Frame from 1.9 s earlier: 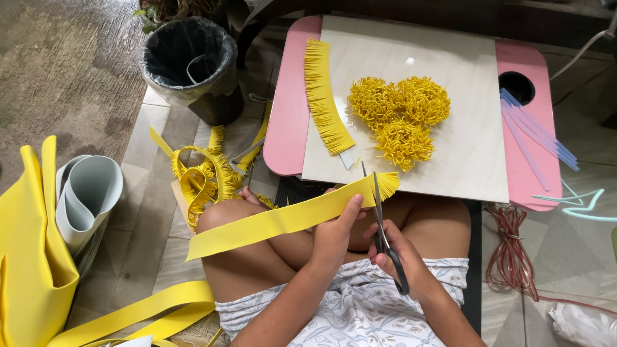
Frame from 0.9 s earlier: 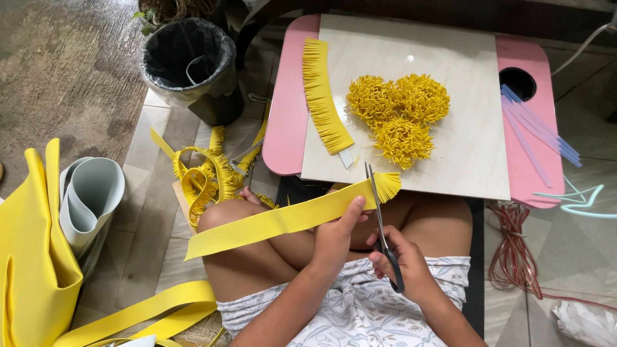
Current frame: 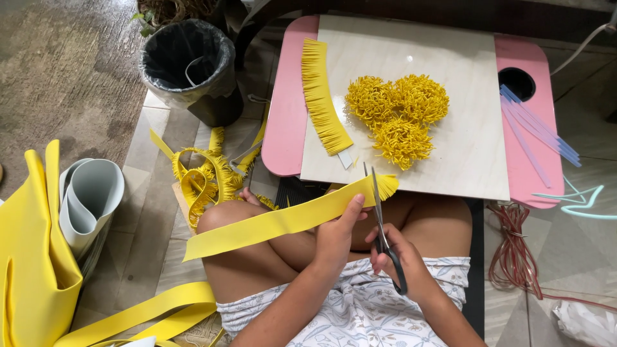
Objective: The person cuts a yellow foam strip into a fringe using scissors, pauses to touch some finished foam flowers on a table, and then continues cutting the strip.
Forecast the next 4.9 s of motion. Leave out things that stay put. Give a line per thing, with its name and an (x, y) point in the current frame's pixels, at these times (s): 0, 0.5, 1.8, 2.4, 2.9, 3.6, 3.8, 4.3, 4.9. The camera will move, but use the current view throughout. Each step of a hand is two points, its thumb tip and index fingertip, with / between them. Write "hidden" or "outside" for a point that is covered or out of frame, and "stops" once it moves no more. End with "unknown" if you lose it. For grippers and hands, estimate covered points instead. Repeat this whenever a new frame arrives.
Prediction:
right hand: (379, 255)/(369, 242) (375, 254)/(367, 234) (373, 254)/(366, 239) (368, 251)/(368, 242) stops

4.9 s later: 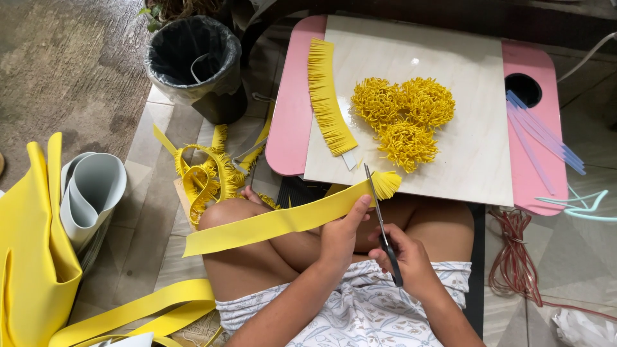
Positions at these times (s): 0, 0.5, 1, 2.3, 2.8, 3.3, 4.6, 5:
left hand: (367, 197)/(363, 193) (361, 198)/(357, 191) (362, 198)/(357, 190) (360, 198)/(356, 191) (361, 198)/(356, 192) (363, 199)/(360, 195) (371, 212)/(370, 212) (371, 211)/(370, 212)
right hand: (370, 251)/(372, 241) (376, 255)/(370, 241) (375, 252)/(371, 243) (375, 255)/(369, 239) (371, 252)/(371, 243) (368, 252)/(373, 242) (382, 248)/(371, 232) (379, 244)/(370, 234)

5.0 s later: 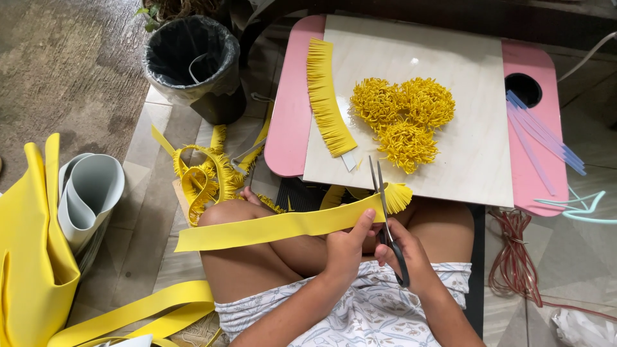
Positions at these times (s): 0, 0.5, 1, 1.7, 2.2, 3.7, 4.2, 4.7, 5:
left hand: (370, 212)/(370, 213) (357, 198)/(351, 195) stops
right hand: (379, 246)/(370, 235) (376, 256)/(364, 238) (368, 251)/(369, 243) (376, 253)/(367, 242) (367, 252)/(368, 243) (371, 255)/(367, 239) (365, 250)/(368, 243) (366, 251)/(367, 243) (372, 255)/(367, 240)

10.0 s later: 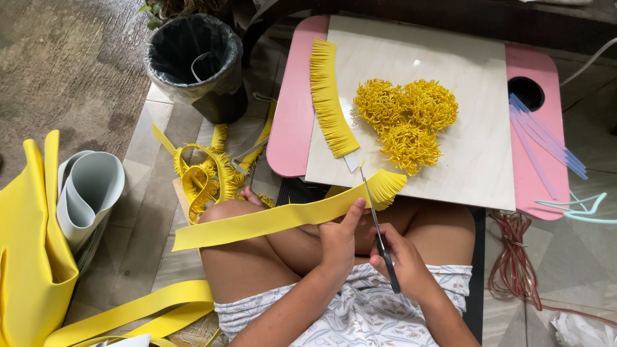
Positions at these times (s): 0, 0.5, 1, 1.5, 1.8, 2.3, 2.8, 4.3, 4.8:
left hand: (361, 202)/(353, 193) (361, 202)/(354, 194) (367, 208)/(364, 205) (370, 210)/(365, 207) (369, 210)/(366, 208) (367, 208)/(361, 204) (361, 202)/(356, 198) (359, 201)/(355, 197) (357, 200)/(352, 193)

